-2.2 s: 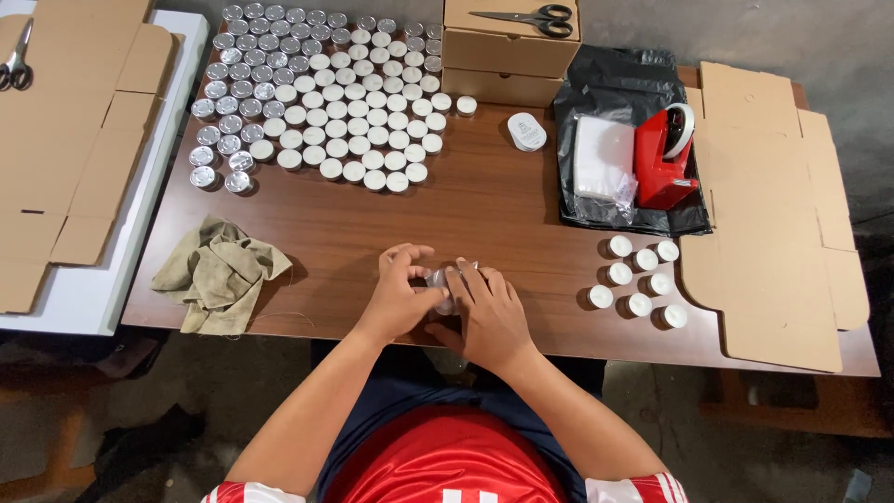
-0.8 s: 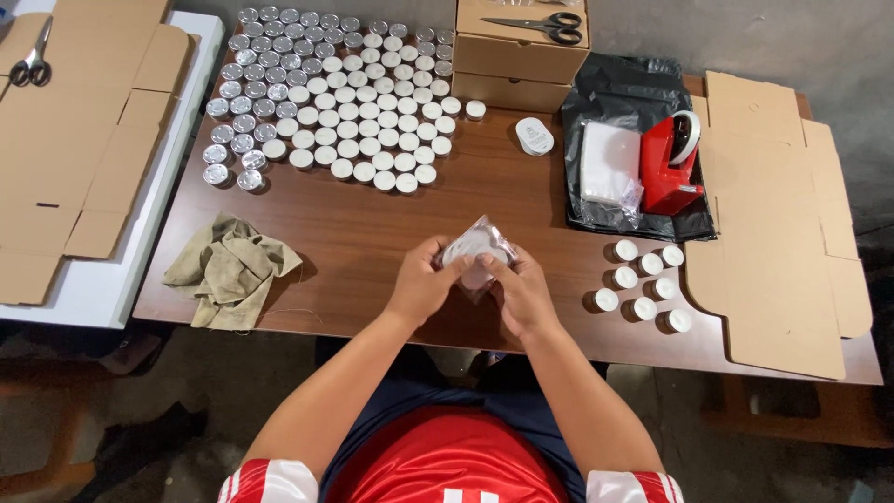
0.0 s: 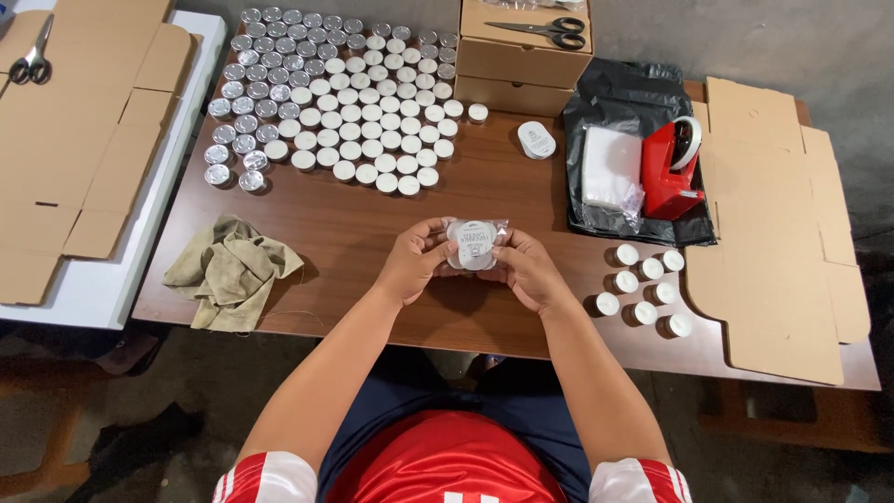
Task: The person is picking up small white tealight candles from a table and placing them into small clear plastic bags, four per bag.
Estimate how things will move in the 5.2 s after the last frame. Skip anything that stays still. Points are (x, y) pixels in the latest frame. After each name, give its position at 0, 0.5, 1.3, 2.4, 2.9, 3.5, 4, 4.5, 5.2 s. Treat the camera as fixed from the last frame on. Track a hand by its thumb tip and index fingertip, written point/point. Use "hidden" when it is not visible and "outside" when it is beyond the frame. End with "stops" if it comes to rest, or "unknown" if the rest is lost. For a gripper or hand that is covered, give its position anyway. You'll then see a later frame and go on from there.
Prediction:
labeled clear bag of tealight candles: (475, 245) (479, 243) (473, 243) (479, 244) (478, 244) (478, 250) (469, 243) (463, 253) (462, 259)
left hand: (457, 243)/(456, 219) (461, 259)/(457, 214) (459, 256)/(448, 217) (453, 247)/(461, 227) (454, 244)/(464, 227) (461, 262)/(461, 230) (451, 246)/(446, 223) (449, 244)/(450, 227) (441, 225)/(457, 228)
right hand: (489, 246)/(490, 242) (491, 255)/(487, 230) (477, 277)/(514, 204) (458, 266)/(486, 257) (462, 268)/(485, 219) (465, 277)/(488, 235) (464, 271)/(488, 234) (483, 261)/(490, 223) (479, 253)/(477, 246)

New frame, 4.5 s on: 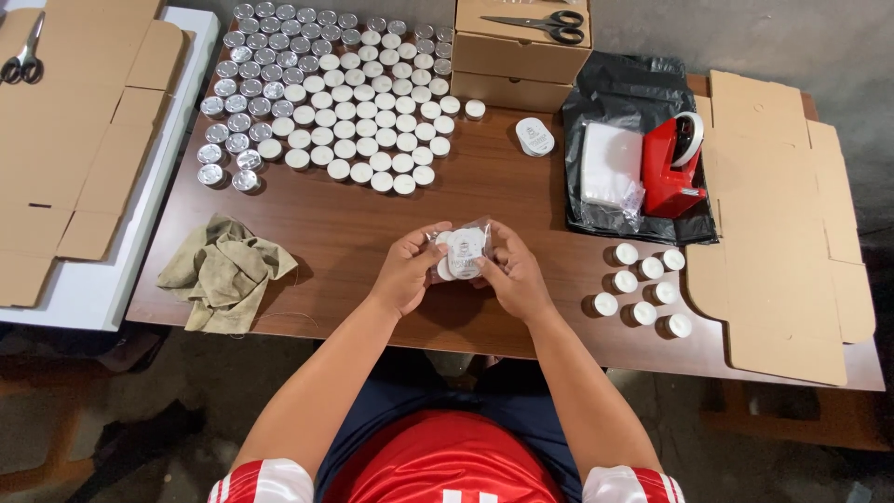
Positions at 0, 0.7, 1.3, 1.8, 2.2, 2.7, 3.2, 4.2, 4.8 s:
labeled clear bag of tealight candles: (461, 253) (460, 259) (461, 270) (463, 259) (493, 171) (493, 161) stops
left hand: (446, 244)/(447, 227) (438, 225)/(454, 227) (446, 229)/(454, 235) (428, 220)/(441, 220) (432, 232)/(437, 227) (449, 244)/(450, 235) (451, 249)/(450, 239) (466, 261)/(464, 248) (466, 264)/(463, 249)
right hand: (480, 261)/(488, 223) (476, 253)/(474, 246) (481, 237)/(472, 242) (469, 252)/(471, 244) (506, 166)/(515, 166) (516, 179)/(521, 161) (503, 205)/(516, 166) (606, 226)/(599, 207) (609, 228)/(602, 218)

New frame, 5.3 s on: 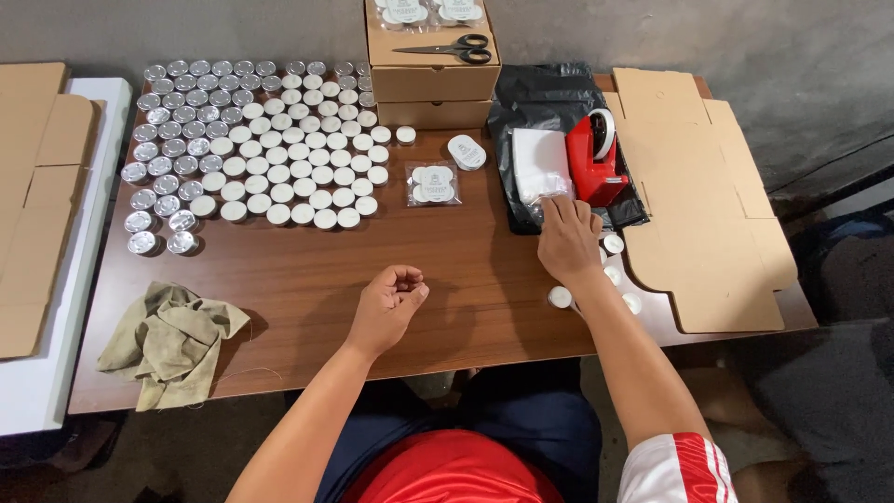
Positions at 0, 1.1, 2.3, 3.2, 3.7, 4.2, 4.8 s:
small clear plastic bag: hidden (558, 202) (433, 286) (435, 283) (418, 285) (446, 275) (423, 280)
white tealight candle: (560, 298) (560, 298) (560, 298) (560, 298) (560, 298) (557, 297) (511, 302)
left hand: (423, 290)/(418, 278) (423, 291)/(418, 279) (413, 281)/(401, 297) (417, 298)/(411, 293) (416, 291)/(405, 270) (423, 314)/(414, 281) (425, 314)/(428, 306)
right hand: (550, 227)/(544, 203) (548, 211)/(548, 207) (465, 272)/(465, 259) (463, 271)/(466, 244) (461, 276)/(468, 245) (551, 317)/(561, 293) (504, 311)/(514, 293)

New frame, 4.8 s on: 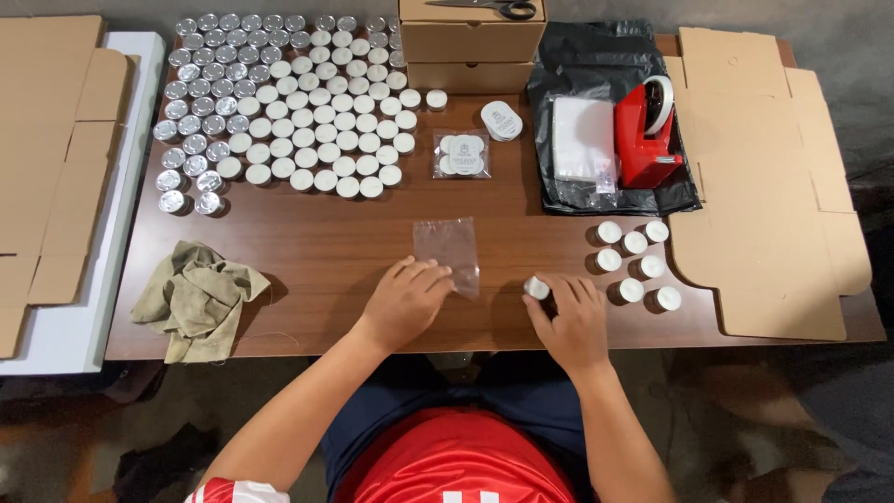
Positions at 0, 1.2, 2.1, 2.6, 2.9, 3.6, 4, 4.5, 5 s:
small clear plastic bag: (446, 257) (429, 248) (430, 249) (427, 241) stops
white tealight candle: (536, 286) (478, 279) (482, 269) (487, 265) (487, 270) (474, 273) (473, 268) (471, 266) (428, 221)
left hand: (445, 291)/(449, 284) (447, 259)/(445, 250) (448, 272)/(465, 261) (452, 264)/(448, 271) (450, 268)/(446, 269) (454, 273)/(452, 277) (467, 304)/(459, 280) (456, 292)/(451, 287) (454, 293)/(446, 290)
right hand: (527, 296)/(540, 278) (473, 295)/(486, 261) (478, 281)/(489, 251) (482, 276)/(495, 252) (481, 281)/(490, 254) (476, 284)/(481, 271) (481, 280)/(483, 272) (486, 281)/(486, 267) (495, 281)/(486, 257)

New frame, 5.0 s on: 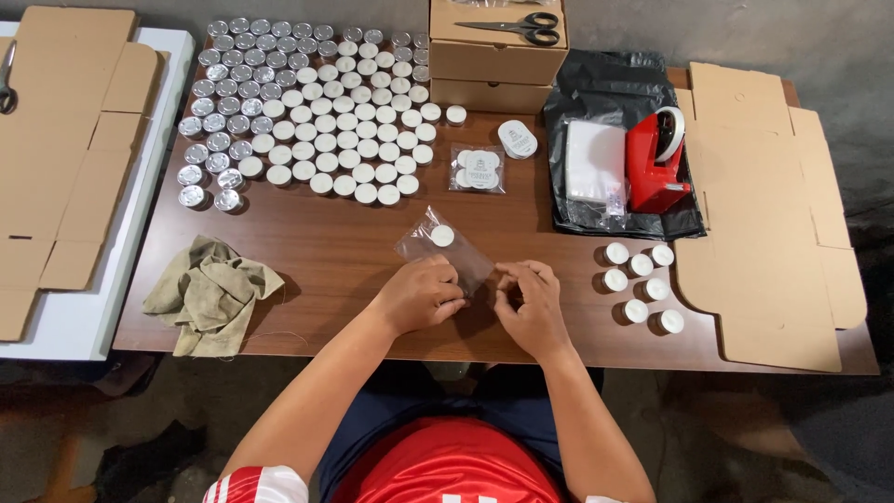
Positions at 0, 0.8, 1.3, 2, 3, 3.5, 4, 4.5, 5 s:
white tealight candle: (441, 236) (441, 236) (452, 220) (442, 225) stops
white tealight candle: (615, 281) (615, 281) (615, 281) (610, 280) (501, 283) (493, 280) (479, 278) (467, 280) (461, 274)
left hand: (461, 303)/(454, 300) (474, 285)/(457, 241) (469, 286)/(451, 229) (453, 301)/(451, 284) (453, 276)/(444, 277) (453, 275)/(447, 271) (454, 274)/(452, 276) (458, 302)/(452, 284) (457, 319)/(448, 298)
right hand: (503, 293)/(496, 270) (481, 302)/(476, 273) (480, 305)/(474, 274) (604, 299)/(608, 283) (496, 294)/(503, 279) (488, 293)/(496, 279) (482, 291)/(482, 280) (472, 298)/(480, 293) (472, 297)/(481, 294)

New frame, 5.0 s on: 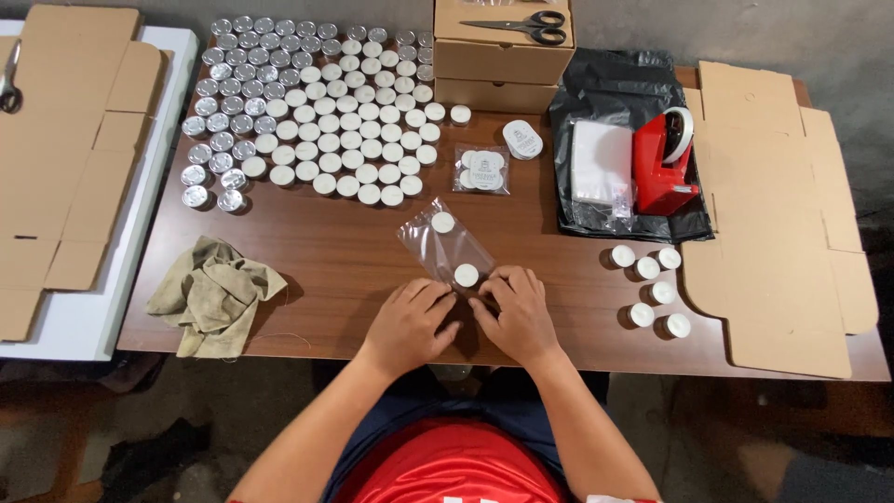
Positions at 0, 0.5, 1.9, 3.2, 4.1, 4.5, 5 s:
white tealight candle: (467, 275) (467, 275) (452, 263) (428, 241) stops
white tealight candle: (623, 256) (623, 256) (623, 256) (623, 256) (615, 261) (499, 277) (496, 283)
left hand: (461, 322)/(452, 300) (458, 323)/(449, 303) (453, 320)/(441, 297) (465, 310)/(452, 237) (451, 301)/(450, 273) (452, 289)/(452, 273) (452, 269)/(449, 270)
right hand: (476, 300)/(485, 296) (480, 295)/(486, 286) (473, 276)/(478, 275) (467, 278)/(462, 267) (604, 273)/(622, 248) (493, 288)/(495, 260) (493, 291)/(495, 269)

